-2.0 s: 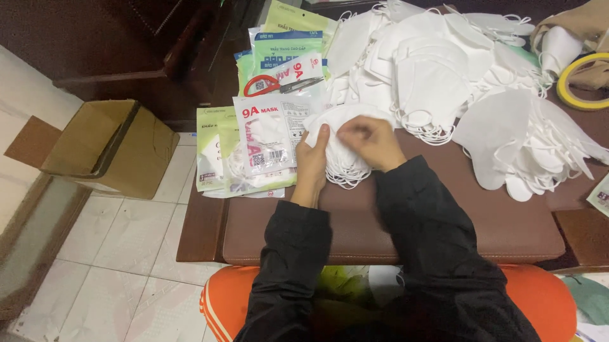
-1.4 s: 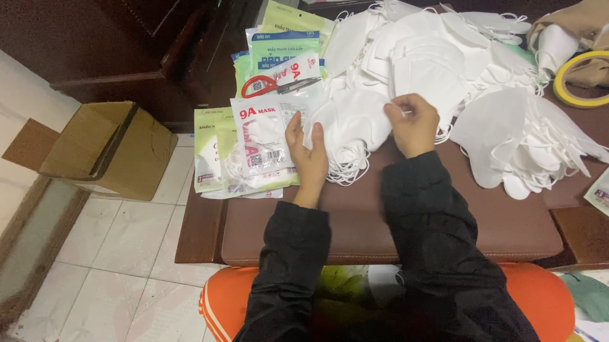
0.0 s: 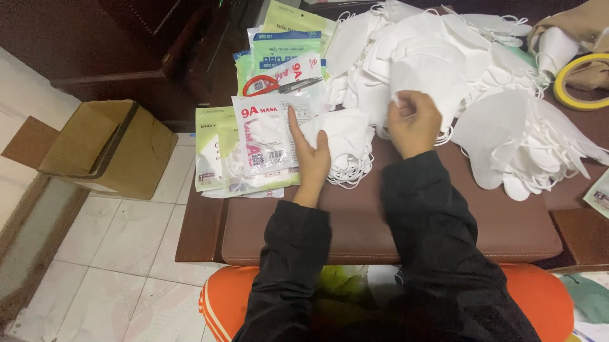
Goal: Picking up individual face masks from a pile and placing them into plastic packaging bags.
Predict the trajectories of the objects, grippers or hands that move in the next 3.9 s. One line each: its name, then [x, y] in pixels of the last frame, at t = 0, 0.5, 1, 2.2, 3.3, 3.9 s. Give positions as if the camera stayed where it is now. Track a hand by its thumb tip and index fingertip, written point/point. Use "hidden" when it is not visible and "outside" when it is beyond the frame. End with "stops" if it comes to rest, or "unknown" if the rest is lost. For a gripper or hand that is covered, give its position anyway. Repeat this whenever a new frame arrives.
stack of white face masks: [343, 143] [344, 149] [349, 141] [352, 142] [356, 149] [354, 143]
white folded face mask: [428, 84] [337, 130] hidden hidden hidden hidden
white folded face mask: hidden hidden hidden hidden [441, 91] [355, 129]
left hand: [320, 132]/[285, 106] [324, 131]/[285, 109] [328, 134]/[340, 131] [323, 134]/[324, 121] [334, 131]/[327, 132] [326, 128]/[323, 131]
right hand: [392, 104]/[397, 97] [355, 125]/[353, 116] [387, 107]/[399, 88] [391, 113]/[409, 94] [415, 115]/[424, 101] [416, 110]/[426, 98]

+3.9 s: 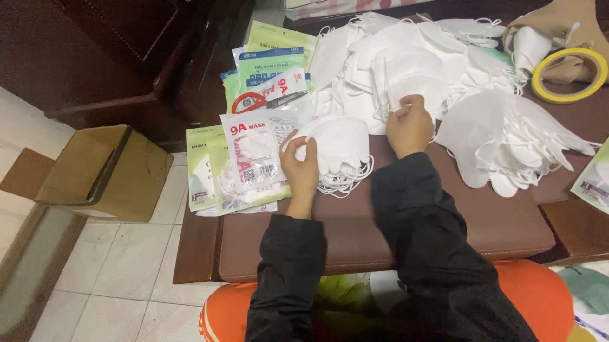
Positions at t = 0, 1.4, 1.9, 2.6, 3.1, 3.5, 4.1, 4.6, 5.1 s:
stack of white face masks: [339, 152] [334, 152] [332, 152] [331, 151] [332, 146] [311, 152] [312, 147] stops
white folded face mask: hidden hidden hidden hidden hidden hidden [353, 136] [350, 122] [312, 133]
left hand: [311, 140]/[308, 142] [314, 137]/[315, 132] [313, 137]/[315, 133] [309, 132]/[309, 125] [315, 135]/[310, 127] [284, 138]/[289, 127] [293, 144]/[252, 124] [292, 142]/[261, 125] [292, 143]/[253, 127]
right hand: [397, 116]/[405, 104] [328, 148]/[337, 124] [329, 148]/[331, 127] [342, 128]/[345, 121] [365, 108]/[381, 86] [346, 124]/[358, 102] [364, 127]/[366, 119] [379, 105]/[382, 101] [365, 111]/[373, 108]

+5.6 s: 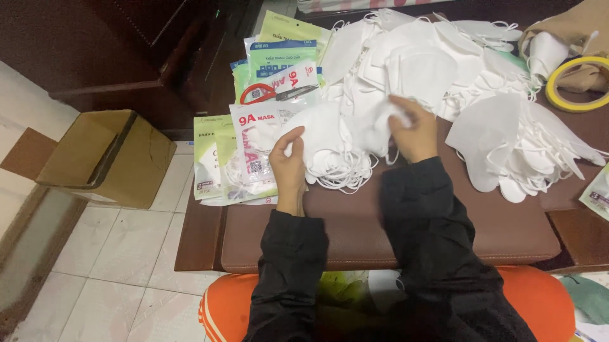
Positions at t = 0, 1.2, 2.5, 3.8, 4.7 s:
stack of white face masks: [325, 144] [298, 132] [290, 130] [312, 134] [322, 144]
small bunch of white face masks: hidden [360, 129] [373, 116] [382, 124] [399, 118]
left hand: [299, 139]/[299, 128] [272, 135]/[273, 134] [268, 138]/[263, 131] [293, 137]/[290, 128] [302, 134]/[298, 131]
right hand: [388, 120]/[388, 97] [347, 137]/[375, 107] [360, 122]/[363, 115] [398, 113]/[399, 109] [366, 131]/[373, 116]

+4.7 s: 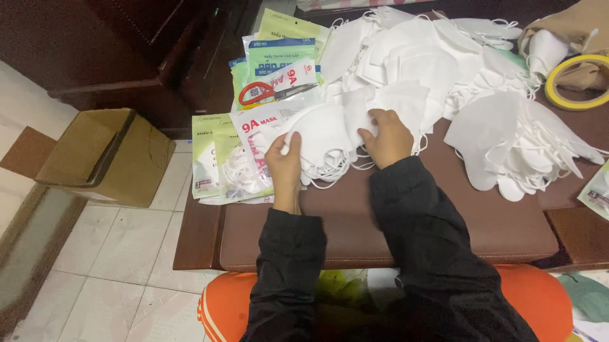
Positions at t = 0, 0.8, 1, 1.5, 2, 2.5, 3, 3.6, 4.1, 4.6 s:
stack of white face masks: [320, 143] [320, 148] [325, 150] [330, 145] [335, 154] [332, 150] [333, 150] [334, 156] [337, 152] [338, 148]
white folded face mask: [364, 112] [339, 116] [329, 131] hidden hidden hidden hidden hidden hidden hidden
white folded face mask: hidden hidden hidden [382, 97] [336, 135] [332, 137] hidden hidden hidden hidden
white folded face mask: hidden hidden hidden hidden hidden [391, 104] [387, 87] [328, 123] [324, 121] hidden
left hand: [299, 132]/[296, 130] [295, 127]/[304, 130] [303, 131]/[301, 131] [303, 134]/[302, 134] [316, 130]/[314, 133] [314, 139]/[311, 137] [312, 137]/[310, 137] [300, 140]/[302, 131] [307, 138]/[307, 126] [316, 142]/[319, 129]
right hand: [364, 130]/[370, 114] [369, 117]/[371, 113] [357, 123]/[361, 119] [404, 99]/[408, 104] [353, 125]/[357, 124] [362, 125]/[376, 101] [402, 94]/[410, 95] [333, 135]/[344, 141] [395, 112]/[412, 105] [418, 113]/[418, 111]

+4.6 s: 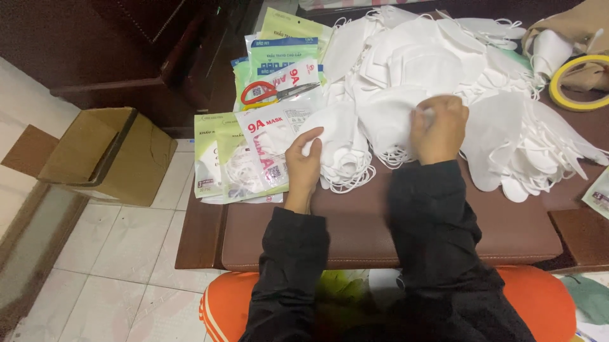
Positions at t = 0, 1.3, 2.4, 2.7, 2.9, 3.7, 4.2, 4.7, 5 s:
white folded face mask: hidden [396, 102] [342, 136] hidden hidden hidden hidden hidden hidden
white folded face mask: hidden hidden [397, 107] [407, 91] [378, 111] [343, 130] hidden hidden hidden
white folded face mask: hidden hidden hidden hidden hidden [397, 109] [400, 103] [340, 134] hidden
left hand: [319, 141]/[321, 128] [320, 132]/[321, 127] [331, 132]/[329, 135] [327, 130]/[325, 132] [316, 122]/[320, 125] [326, 132]/[326, 132] [313, 129]/[316, 124] [329, 137]/[291, 112] [328, 139]/[336, 134]
right hand: [422, 112]/[421, 110] [430, 91]/[437, 90] [416, 107]/[427, 93] [449, 86]/[453, 89] [409, 96]/[413, 98] [406, 114]/[413, 103] [422, 90]/[435, 89] [390, 103]/[402, 97] [403, 111]/[426, 86]

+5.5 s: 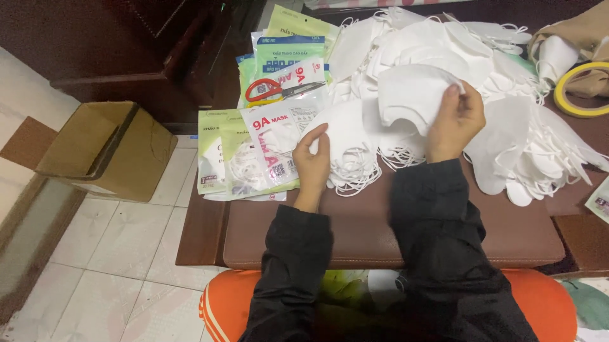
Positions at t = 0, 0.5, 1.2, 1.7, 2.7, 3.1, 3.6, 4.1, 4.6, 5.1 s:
white folded face mask: [415, 95] [349, 131] hidden hidden hidden hidden hidden hidden hidden hidden
white folded face mask: hidden hidden [417, 93] [344, 128] hidden hidden hidden hidden hidden hidden
white folded face mask: hidden hidden hidden hidden [389, 113] [344, 129] hidden hidden hidden hidden
white folded face mask: hidden hidden hidden hidden hidden hidden [406, 120] [353, 135] [349, 134] hidden
left hand: [326, 135]/[326, 124] [332, 134]/[324, 124] [327, 137]/[328, 126] [330, 133]/[326, 127] [328, 129]/[329, 124] [325, 135]/[300, 111] [324, 137]/[324, 126] [346, 132]/[341, 128] [328, 138]/[325, 123] [325, 136]/[327, 128]
right hand: [457, 87]/[458, 81] [387, 106]/[391, 99] [453, 95]/[460, 93] [398, 104]/[405, 104] [410, 99]/[417, 95] [414, 101]/[421, 96] [431, 105]/[439, 103] [374, 116]/[380, 111] [422, 124]/[445, 101] [455, 92]/[463, 91]

